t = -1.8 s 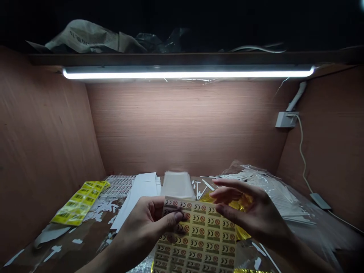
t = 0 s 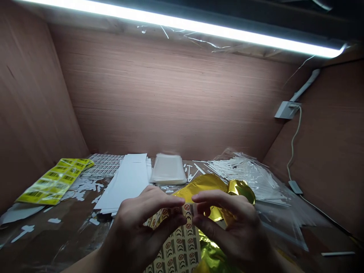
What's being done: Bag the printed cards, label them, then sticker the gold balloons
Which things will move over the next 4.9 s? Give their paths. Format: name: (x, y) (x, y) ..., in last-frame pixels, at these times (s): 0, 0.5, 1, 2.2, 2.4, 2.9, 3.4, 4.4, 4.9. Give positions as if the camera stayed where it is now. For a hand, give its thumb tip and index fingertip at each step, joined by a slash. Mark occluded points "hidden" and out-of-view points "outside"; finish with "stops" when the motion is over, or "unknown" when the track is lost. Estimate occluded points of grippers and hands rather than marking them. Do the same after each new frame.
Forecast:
sheet of CE warning stickers: (173, 244) (177, 248) (178, 252) (177, 267) (177, 269) (177, 271) (177, 272) outside (178, 272)
left hand: (184, 216)/(190, 205) (184, 219)/(192, 213) (185, 227)/(191, 224) (198, 248)/(197, 235) (197, 248)/(196, 243) (201, 255)/(195, 250) (196, 247)/(189, 256) (192, 243)/(187, 256) (193, 243)/(189, 260)
right hand: (194, 217)/(192, 205) (191, 218)/(189, 215) (195, 223)/(194, 231) (201, 236)/(198, 256) (200, 235)/(199, 257) (203, 238)/(205, 267) (211, 229)/(199, 243) (202, 231)/(194, 239) (205, 233)/(197, 244)

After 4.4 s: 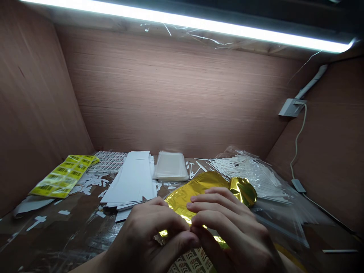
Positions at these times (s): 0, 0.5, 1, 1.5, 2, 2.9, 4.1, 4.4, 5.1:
sheet of CE warning stickers: (182, 259) (180, 257) (169, 252) (167, 246) (161, 236) (82, 206) (74, 222) stops
left hand: (194, 233)/(188, 244) (195, 232)/(190, 247) (188, 232)/(189, 231) (183, 217)/(181, 224) (170, 188)/(168, 190) (135, 168)/(130, 169) (133, 168)/(128, 170) stops
right hand: (203, 222)/(195, 229) (206, 223)/(198, 233) (204, 222)/(197, 230) (204, 225)/(196, 229) (203, 219)/(204, 218) (161, 244)/(168, 243) (168, 237)/(172, 244) stops

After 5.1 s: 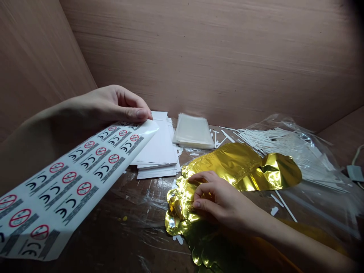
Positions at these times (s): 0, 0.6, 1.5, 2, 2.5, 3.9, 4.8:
sheet of CE warning stickers: (81, 179) (80, 183) (89, 185) (92, 191) (88, 194) hidden (151, 253)
gold foil balloon: (219, 199) (219, 199) (219, 199) (219, 199) (221, 200) hidden (299, 189)
left hand: (151, 117)/(144, 121) (149, 118)/(143, 125) (152, 125)/(147, 133) (156, 133)/(151, 136) (157, 131)/(152, 137) outside/(196, 249) (214, 265)/(221, 233)
right hand: (192, 203)/(197, 208) (189, 210)/(192, 208) (205, 224)/(200, 217) unknown

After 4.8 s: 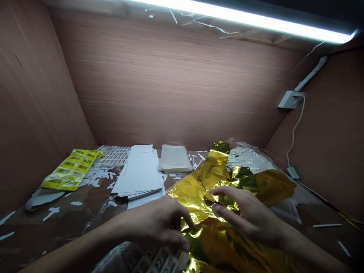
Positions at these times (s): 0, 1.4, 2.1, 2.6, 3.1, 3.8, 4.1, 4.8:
sheet of CE warning stickers: (145, 260) (184, 218) (186, 220) (188, 224) (187, 224) (191, 225) (193, 225) (198, 228)
left hand: (189, 256)/(196, 235) (197, 204)/(194, 205) (198, 206)/(203, 207) (196, 206)/(201, 211) (195, 208)/(199, 223) (205, 214)/(210, 213) (200, 207)/(206, 215) (208, 212)/(206, 214)
right hand: (220, 207)/(213, 194) (202, 202)/(197, 200) (205, 203)/(203, 211) (208, 204)/(201, 208) (207, 204)/(206, 219) (210, 202)/(209, 218) (209, 204)/(208, 217) (210, 203)/(208, 211)

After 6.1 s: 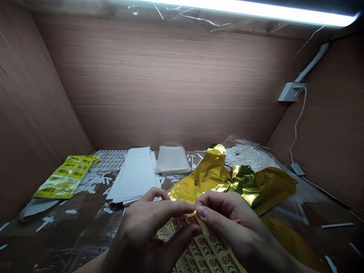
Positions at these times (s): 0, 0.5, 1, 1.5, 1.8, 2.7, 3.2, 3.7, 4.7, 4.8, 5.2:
sheet of CE warning stickers: (196, 250) (200, 250) (215, 242) (245, 248) (245, 249) (244, 249) (243, 249) (242, 247) (197, 269) (187, 268) (104, 253)
left hand: (194, 222)/(201, 212) (190, 215)/(201, 218) (186, 209)/(187, 213) (177, 224)/(180, 212) (178, 225)/(178, 215) (179, 225)/(175, 216) (177, 231)/(177, 220) (177, 237)/(172, 214) (190, 226)/(188, 209) (187, 231)/(186, 210) (124, 217)/(131, 203)
right hand: (195, 206)/(201, 228) (192, 202)/(199, 224) (217, 187)/(221, 195) (232, 195)/(235, 201) (231, 196)/(234, 202) (231, 197)/(235, 203) (231, 197)/(234, 203) (230, 196)/(234, 203) (193, 201)/(192, 206) (189, 200)/(187, 203) outside/(198, 268)

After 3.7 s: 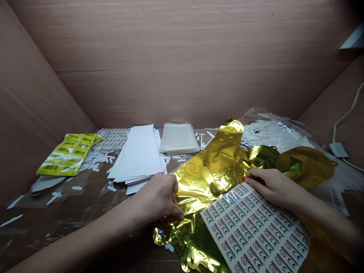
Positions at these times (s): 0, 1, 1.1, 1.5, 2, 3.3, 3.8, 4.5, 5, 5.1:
sheet of CE warning stickers: (255, 231) (206, 269) (192, 265) (101, 235) (96, 242) (120, 242) (117, 245) (165, 257) (184, 256) (184, 257)
gold foil balloon: (206, 205) (206, 205) (206, 205) (206, 205) (211, 223) hidden (285, 177) (301, 202) stops
left hand: (181, 220)/(176, 196) (197, 218)/(195, 194) (193, 225)/(191, 195) (119, 200)/(129, 184) (116, 209)/(127, 191) (132, 262)/(169, 231) (132, 256)/(164, 214) (182, 228)/(187, 205) (196, 227)/(195, 206) (199, 229)/(196, 206)
right hand: (245, 179)/(248, 186) (201, 188)/(200, 193) (197, 187)/(194, 190) (212, 272)/(204, 250) (226, 257)/(222, 259) unknown

